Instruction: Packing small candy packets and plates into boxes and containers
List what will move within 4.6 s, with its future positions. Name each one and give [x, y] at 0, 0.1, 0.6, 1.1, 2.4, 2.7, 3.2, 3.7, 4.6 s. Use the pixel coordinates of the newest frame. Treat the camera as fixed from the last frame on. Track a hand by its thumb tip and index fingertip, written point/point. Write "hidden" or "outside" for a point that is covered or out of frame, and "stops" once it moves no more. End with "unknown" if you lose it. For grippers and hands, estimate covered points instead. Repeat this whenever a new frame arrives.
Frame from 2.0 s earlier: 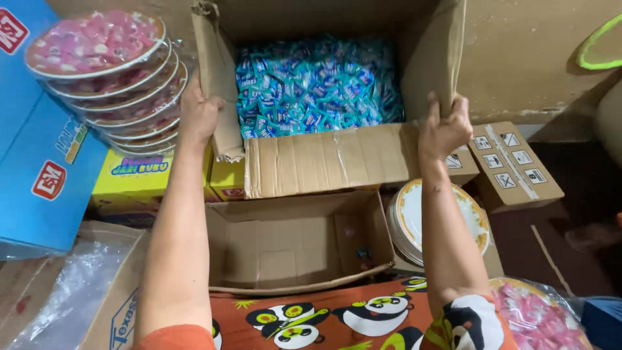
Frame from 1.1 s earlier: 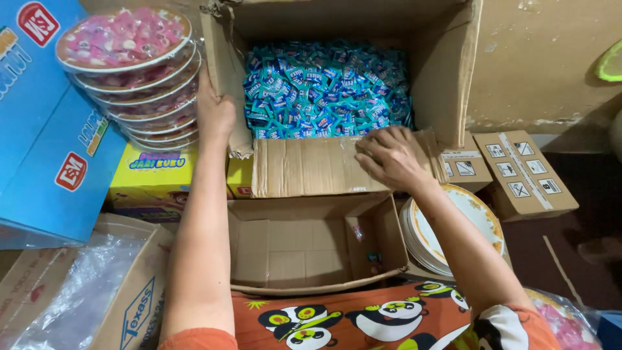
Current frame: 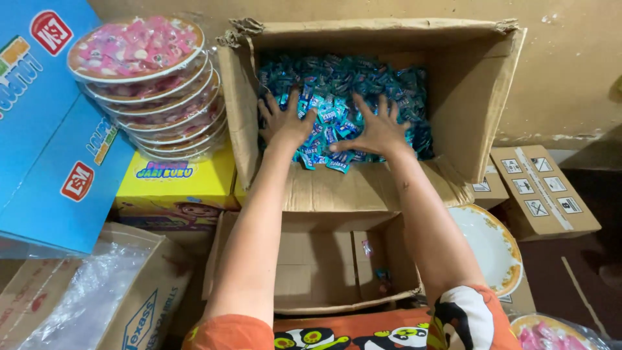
handful of blue candy packets: hidden hidden [340, 100] [356, 81] [333, 248] [330, 275] stops
left hand: [315, 111]/[297, 94] [320, 108]/[303, 91] [338, 77]/[332, 79] [351, 61]/[347, 58] [329, 223]/[327, 219] [317, 231]/[316, 230] [316, 105]/[308, 90] [320, 93]/[303, 87] [340, 67]/[338, 62]
right hand: [327, 151]/[356, 95] [329, 143]/[361, 97] [344, 70]/[347, 76] [366, 60]/[357, 57] [331, 220]/[332, 214] [339, 229]/[343, 220] [384, 103]/[384, 94] [332, 95]/[359, 97] [355, 71]/[347, 66]

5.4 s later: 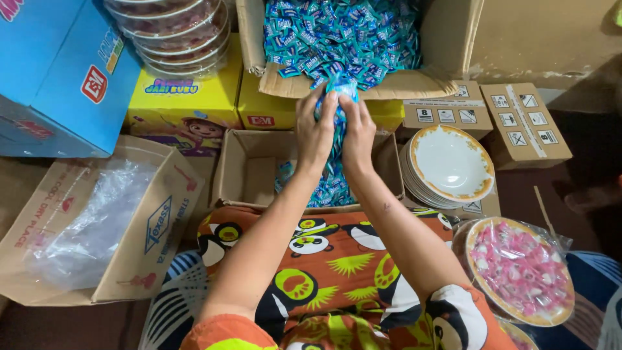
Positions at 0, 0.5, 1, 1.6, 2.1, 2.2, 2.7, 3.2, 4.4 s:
handful of blue candy packets: [337, 109] [318, 175] hidden hidden hidden hidden hidden hidden hidden
handful of blue candy packets: hidden hidden hidden hidden [326, 38] [329, 34] [346, 15] [343, 119] hidden
left hand: [334, 93]/[326, 84] [306, 155]/[305, 150] [303, 37]/[305, 30] [318, 22]/[302, 22] [320, 9]/[313, 15] [326, 1]/[319, 7] outside [343, 122]/[336, 104] [319, 71]/[329, 67]
right hand: [345, 99]/[339, 94] [326, 157]/[326, 147] [379, 32]/[381, 29] [328, 19]/[354, 30] outside/[331, 13] outside/[337, 9] outside [351, 123]/[347, 117] [359, 70]/[350, 70]

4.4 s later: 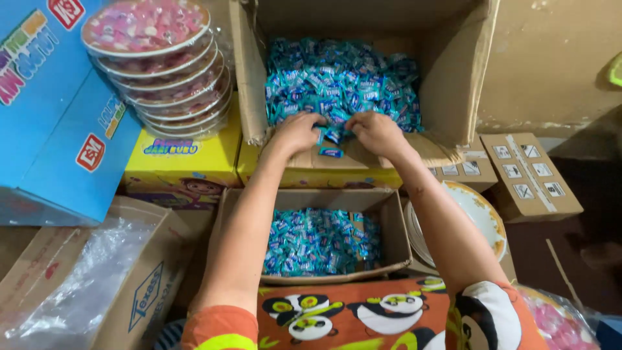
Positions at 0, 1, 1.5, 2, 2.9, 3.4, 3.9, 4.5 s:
handful of blue candy packets: hidden [332, 95] [343, 79] [351, 135] [335, 202] [327, 198] [323, 216] hidden
left hand: [316, 129]/[326, 123] [324, 74]/[314, 82] [336, 56]/[327, 61] [339, 116]/[343, 120] [321, 178]/[320, 179] [313, 185]/[315, 189] [310, 200]/[304, 193] [286, 209]/[282, 217]
right hand: [355, 127]/[346, 127] [333, 66]/[343, 79] [344, 57]/[355, 69] [360, 118]/[351, 114] [331, 179]/[339, 185] [326, 176]/[338, 176] [321, 190]/[330, 178] [349, 192]/[351, 186]

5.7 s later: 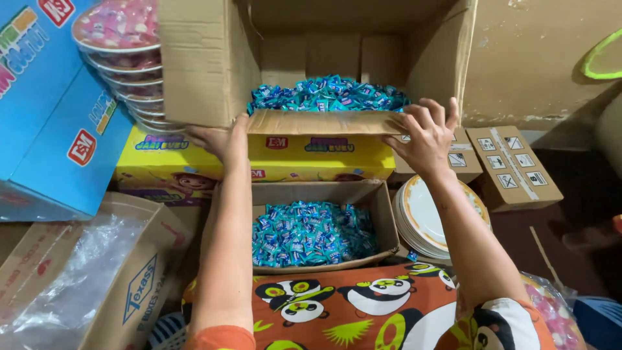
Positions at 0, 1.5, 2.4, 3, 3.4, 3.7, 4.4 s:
large open cardboard box: [330, 63] [385, 78] [488, 128] stops
white plate with gold rim: [442, 212] [442, 212] [442, 212] [442, 212] [442, 212] [443, 217] [412, 189]
single blue candy packet: [460, 226] [460, 226] [460, 226] [460, 226] [460, 226] [460, 226] [433, 201]
left hand: [243, 121]/[190, 119] [275, 113]/[274, 91] [413, 134]/[414, 116] [419, 118]/[407, 107] [407, 149]/[396, 143] [415, 222]/[402, 194] [361, 192]/[361, 176]
right hand: [385, 137]/[397, 118] [467, 118]/[489, 98] [547, 163]/[570, 156] [557, 160]/[580, 151] [557, 186]/[566, 172] [465, 233]/[482, 224] [450, 200]/[466, 191]

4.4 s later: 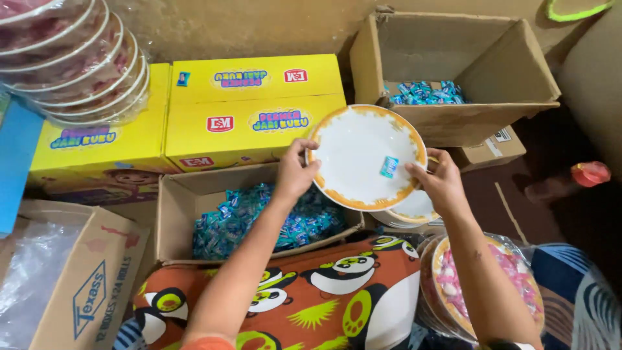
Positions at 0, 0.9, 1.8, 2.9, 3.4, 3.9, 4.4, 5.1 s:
white plate with gold rim: [366, 157] [265, 112] stops
single blue candy packet: [390, 167] [289, 120] [288, 116] [288, 116] [288, 116] [288, 116] [293, 122] hidden
left hand: [317, 165]/[316, 148] [224, 121]/[223, 110] [259, 228]/[246, 214] [221, 183]/[225, 176] [190, 106]/[191, 94] [202, 82]/[204, 63] [205, 113]/[209, 104] [249, 192]/[245, 175]
right hand: [407, 165]/[424, 152] [304, 116]/[318, 107] [306, 219]/[319, 204] [308, 181]/[308, 174] [305, 183]/[303, 179] [294, 110]/[289, 92] [294, 124]/[292, 120] [279, 178]/[273, 168]

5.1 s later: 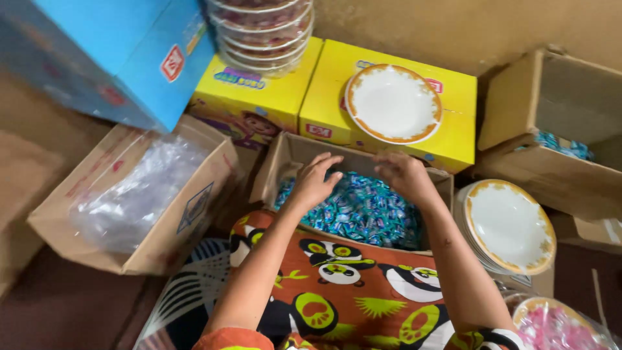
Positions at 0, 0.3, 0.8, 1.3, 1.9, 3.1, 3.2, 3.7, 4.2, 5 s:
Texass cardboard box of plastic bags: [141, 194] [145, 197] [164, 198] [192, 205] [167, 203] stops
clear plastic bag: hidden hidden [92, 188] [92, 188] [96, 162] [422, 53] [421, 76] [453, 115] [437, 119] [422, 120]
left hand: [340, 174]/[341, 158] [204, 169]/[205, 154] [222, 219]/[220, 198] [186, 204]/[174, 189] [167, 206]/[163, 198] [299, 54]/[305, 16] [340, 57]/[330, 43] [344, 127]/[345, 113] [333, 123]/[339, 120] [339, 118]/[333, 113]
right hand: [375, 171]/[372, 161] [273, 158]/[266, 147] [212, 156]/[204, 152] [234, 166]/[228, 165] [237, 165]/[235, 148] [473, 94]/[477, 67] [452, 109]/[452, 89] [454, 138]/[455, 130] [456, 135]/[457, 130] [451, 134]/[448, 130]

